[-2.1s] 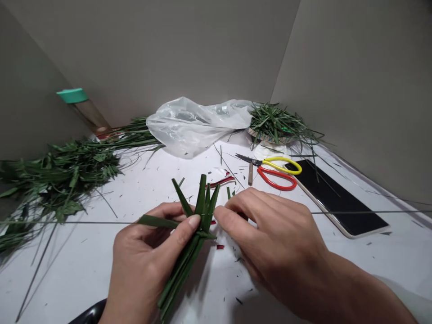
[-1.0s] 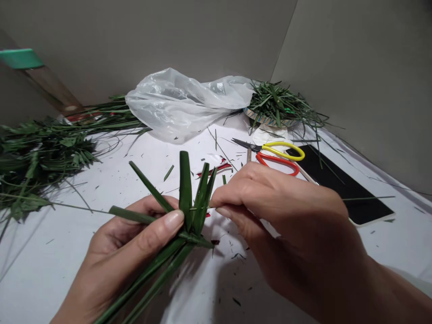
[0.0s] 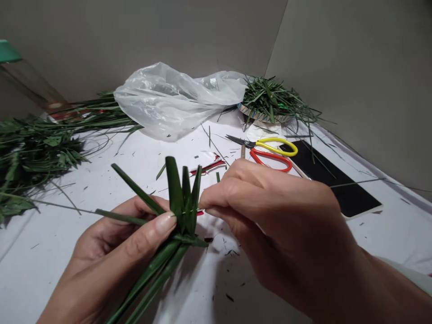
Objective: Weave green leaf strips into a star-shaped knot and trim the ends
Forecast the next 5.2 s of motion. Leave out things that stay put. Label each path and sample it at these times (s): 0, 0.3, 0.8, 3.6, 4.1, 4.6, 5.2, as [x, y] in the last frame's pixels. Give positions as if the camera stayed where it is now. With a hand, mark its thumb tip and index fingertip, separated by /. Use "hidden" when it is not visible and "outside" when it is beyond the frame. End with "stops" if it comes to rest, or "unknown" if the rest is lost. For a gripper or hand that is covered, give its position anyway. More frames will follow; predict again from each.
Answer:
woven green leaf knot: [182, 234] [181, 231] [182, 226] hidden hidden [187, 228] [190, 230]
left hand: [172, 212]/[162, 200] [177, 217]/[166, 201] [159, 195]/[158, 182] unknown
right hand: [230, 220]/[217, 238] [216, 214]/[211, 226] [225, 216]/[198, 219] unknown

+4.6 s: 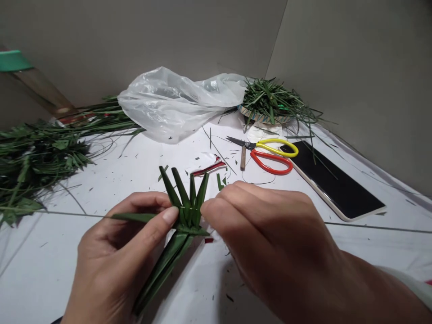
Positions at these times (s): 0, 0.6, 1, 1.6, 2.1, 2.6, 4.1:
woven green leaf knot: [186, 228] [189, 230] [186, 230] [187, 228] [190, 229] [190, 230] [178, 221]
left hand: [182, 214]/[165, 206] [185, 215]/[163, 203] [182, 218]/[163, 203] [181, 217]/[161, 205] [190, 216]/[168, 199] [173, 191]/[164, 176] [174, 202]/[170, 176]
right hand: [227, 214]/[207, 238] [224, 212]/[213, 235] [216, 203]/[211, 233] [212, 205]/[209, 217] [216, 199]/[213, 231] [224, 208]/[205, 214] [200, 216]/[195, 228]

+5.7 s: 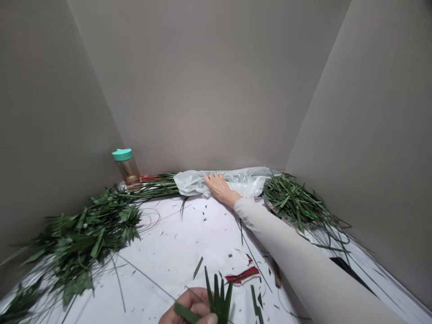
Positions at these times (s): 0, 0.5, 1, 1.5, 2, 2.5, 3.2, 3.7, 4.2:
woven green leaf knot: hidden outside outside [232, 245] [216, 254] [219, 290] outside outside outside
right hand: [206, 190]/[206, 182] [208, 191]/[207, 183] outside/[216, 321] [233, 219]/[230, 213] [223, 232]/[223, 218] [234, 270]/[228, 257] [240, 276]/[233, 270] [234, 264]/[230, 268] [88, 240]/[102, 218]

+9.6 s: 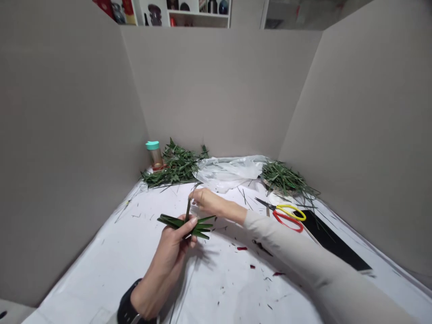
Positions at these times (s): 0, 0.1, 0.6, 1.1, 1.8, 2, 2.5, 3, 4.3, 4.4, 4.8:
woven green leaf knot: [188, 225] [196, 225] [250, 234] [253, 237] [249, 244] [250, 242] [256, 249] [259, 257] [269, 222] [271, 217] [263, 232]
left hand: [198, 216]/[196, 218] [205, 215]/[202, 217] [259, 227]/[254, 235] [260, 232]/[257, 237] [261, 240]/[255, 245] [261, 240]/[255, 246] [266, 247]/[259, 252] [266, 256]/[263, 260] unknown
right hand: [185, 208]/[183, 200] [206, 207]/[203, 202] [257, 227]/[262, 238] [259, 229]/[262, 234] [261, 224]/[262, 232] [269, 218]/[269, 222] [285, 219]/[280, 217] [264, 240]/[260, 248] [274, 206]/[285, 217] [278, 202]/[288, 213] [267, 213]/[278, 225]

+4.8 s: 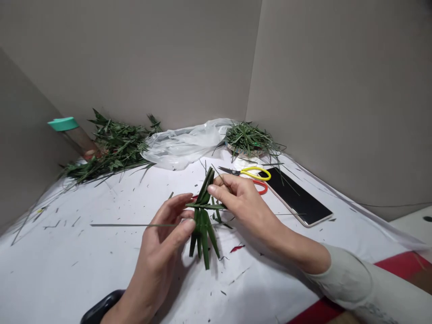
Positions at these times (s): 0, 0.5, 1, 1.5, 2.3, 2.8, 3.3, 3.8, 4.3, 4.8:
woven green leaf knot: [201, 214] [190, 230] [190, 229] [191, 231] [189, 234] [191, 234] [186, 232] stops
left hand: [194, 213]/[191, 198] [196, 216]/[190, 216] [199, 218]/[192, 216] [198, 219]/[193, 219] [199, 224]/[192, 218] [201, 222]/[195, 214] [195, 221]/[188, 217] [193, 220]/[187, 219] stops
right hand: [208, 186]/[222, 199] [195, 205]/[208, 217] [197, 208]/[206, 220] [195, 213]/[201, 218] [193, 218]/[203, 222] [196, 214]/[195, 225] [200, 211]/[197, 195] [205, 211]/[193, 203] [208, 202]/[197, 200] [210, 200]/[199, 201]

